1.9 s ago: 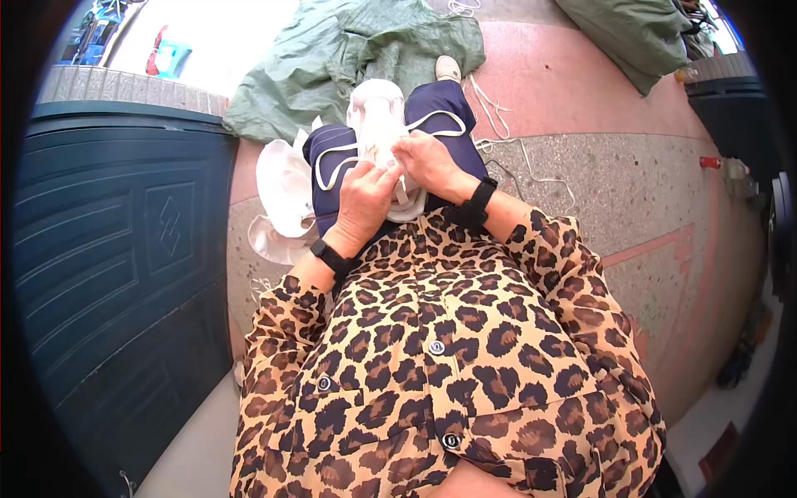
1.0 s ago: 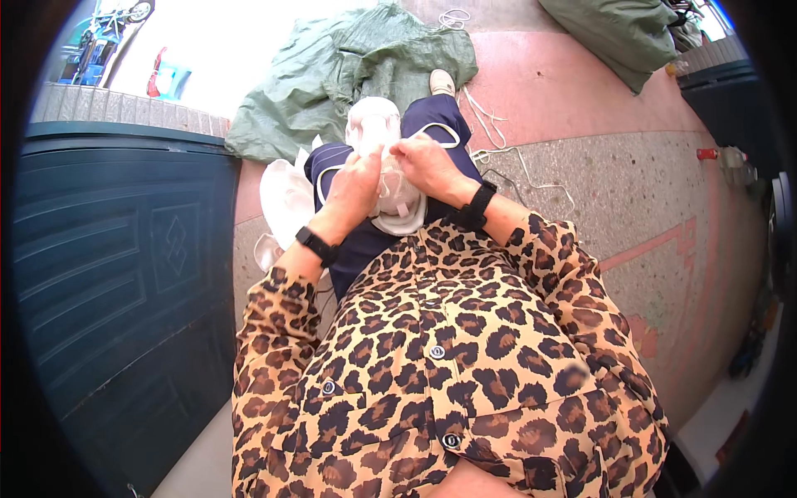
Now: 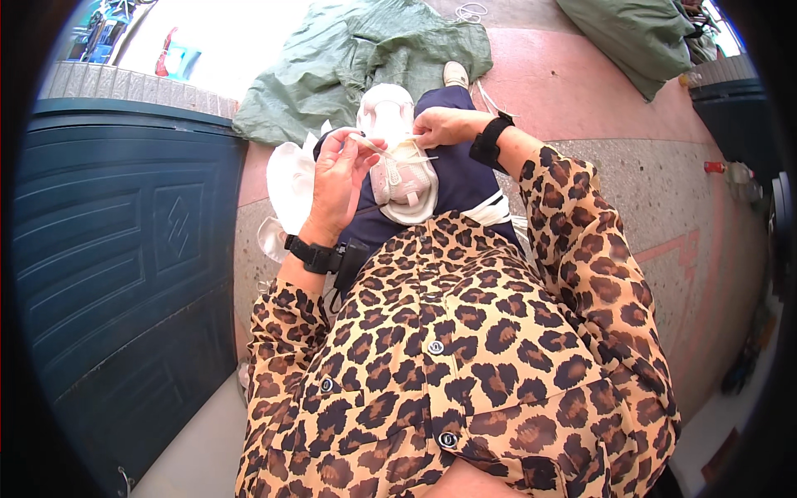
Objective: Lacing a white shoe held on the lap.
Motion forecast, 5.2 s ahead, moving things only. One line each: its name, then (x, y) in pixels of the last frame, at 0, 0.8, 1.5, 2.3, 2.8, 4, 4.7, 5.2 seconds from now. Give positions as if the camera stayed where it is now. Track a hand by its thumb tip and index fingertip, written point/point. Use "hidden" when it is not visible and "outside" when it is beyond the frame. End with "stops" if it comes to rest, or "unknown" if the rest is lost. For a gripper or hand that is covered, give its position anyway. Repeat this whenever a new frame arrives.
white shoelace: (392, 154) (374, 160) (397, 158) (395, 159) (389, 160) (399, 152) stops
left hand: (350, 139)/(358, 132) (157, 214)/(157, 195) (357, 143)/(353, 142) (304, 133)/(308, 146) (168, 178)/(179, 173) (383, 161)/(377, 165) (311, 137)/(320, 143) (293, 161)/(295, 158)
right hand: (418, 143)/(424, 141) (425, 145)/(420, 140) (440, 164)/(442, 167) (660, 160)/(655, 170) (641, 147)/(636, 160) (425, 141)/(415, 133) (429, 160)/(433, 160) (434, 158)/(433, 158)

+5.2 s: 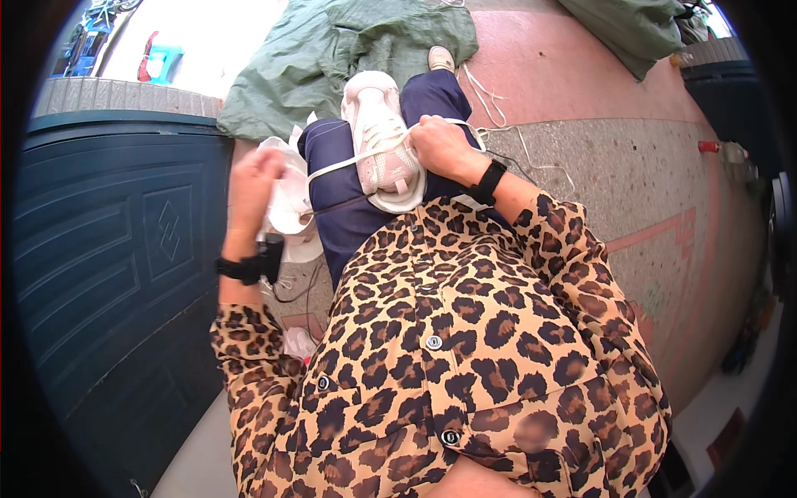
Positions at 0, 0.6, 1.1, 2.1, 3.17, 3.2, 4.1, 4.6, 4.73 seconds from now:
white shoelace: (384, 143) (383, 142) (389, 140) (395, 132) (382, 145) (383, 145) (402, 136) (391, 137) (389, 144)
left hand: (276, 155)/(278, 152) (359, 166)/(357, 169) (375, 172)/(366, 169) (395, 105)/(391, 105) (352, 155)/(351, 131) (354, 156)/(352, 132) (379, 138)/(380, 124) (295, 77)/(310, 78) (252, 92)/(267, 90)
right hand: (422, 144)/(421, 144) (413, 156)/(428, 147) (421, 148)/(422, 142) (411, 156)/(411, 153) (383, 165)/(377, 178) (382, 165)/(377, 178) (556, 55)/(537, 76) outside (492, 41)/(480, 46)

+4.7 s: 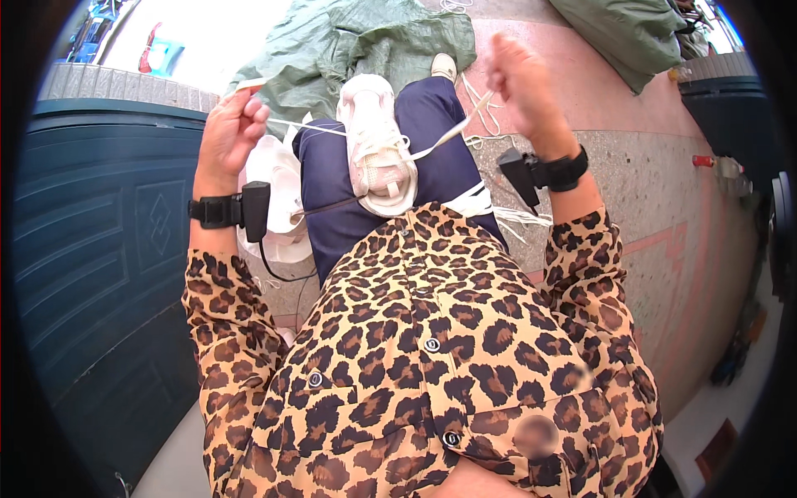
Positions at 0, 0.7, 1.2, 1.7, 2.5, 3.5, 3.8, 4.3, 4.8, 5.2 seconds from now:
white shoe upper: (274, 177) (274, 177) (274, 177) (274, 177) (274, 177) (276, 190) (230, 161) (365, 83) (347, 103) (381, 129)
white shoelace: hidden hidden hidden hidden hidden (461, 207) (455, 169) (442, 157) (450, 156) (449, 131)
left hand: (248, 86)/(263, 85) (352, 176)/(356, 180) (347, 176)/(346, 178) (363, 173)/(358, 178) (369, 183)/(366, 179) (254, 192)/(248, 198) (190, 174)/(195, 193) (335, 101)/(323, 116) (302, 163)/(307, 173) (303, 191)/(291, 195)
right hand: (492, 45)/(479, 50) (424, 154)/(421, 149) (418, 154)/(417, 155) (414, 154)/(423, 155) (416, 162)/(416, 159) (475, 206)/(472, 203) (504, 147)/(500, 147) (326, 163)/(339, 165) (345, 128)/(366, 160) (437, 132)/(427, 139)

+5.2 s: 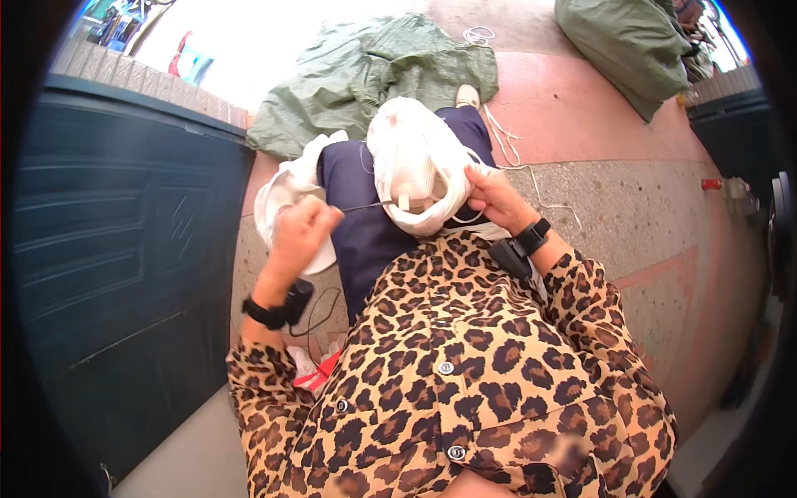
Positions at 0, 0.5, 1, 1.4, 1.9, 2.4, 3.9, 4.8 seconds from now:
white shoe upper: (415, 164) (414, 165) (396, 162) (387, 152) (393, 158) (395, 155) (399, 170) (400, 172)
white shoelace: (476, 168) (472, 193) (474, 183) (590, 161) (468, 165) (459, 192) (475, 158) (474, 152)
left hand: (339, 216)/(327, 219) (411, 227)/(407, 199) (406, 238)/(410, 219) (403, 224)/(405, 213) (400, 204)/(401, 197) (427, 217)/(432, 212) (390, 151)/(387, 150) (389, 152)/(381, 151)
right hand: (465, 168)/(455, 174) (464, 197)/(450, 212) (467, 175)/(451, 173) (665, 103)/(634, 85) (440, 179)/(441, 191) (413, 258)/(414, 251) (409, 148)/(408, 149) (404, 146)/(407, 150)

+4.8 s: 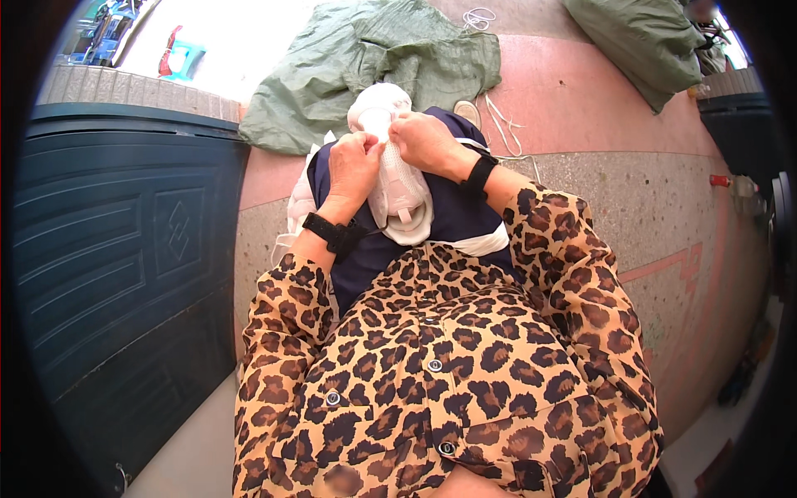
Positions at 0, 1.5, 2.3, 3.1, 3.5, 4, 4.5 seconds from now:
white shoelace: (471, 144) (462, 138) (414, 138) (388, 141) (383, 142) (389, 142) (390, 147)
left hand: (382, 146)/(373, 145) (378, 147)/(371, 135) (111, 277)/(109, 282) (366, 160)/(367, 162) (362, 152)/(360, 155) (381, 163)/(369, 155) (370, 166)/(375, 152)
right hand: (397, 139)/(401, 143) (394, 143)/(382, 132) (700, 147)/(694, 136) (417, 146)/(415, 146) (410, 142)/(411, 141) (410, 148)/(421, 142) (418, 146)/(413, 142)

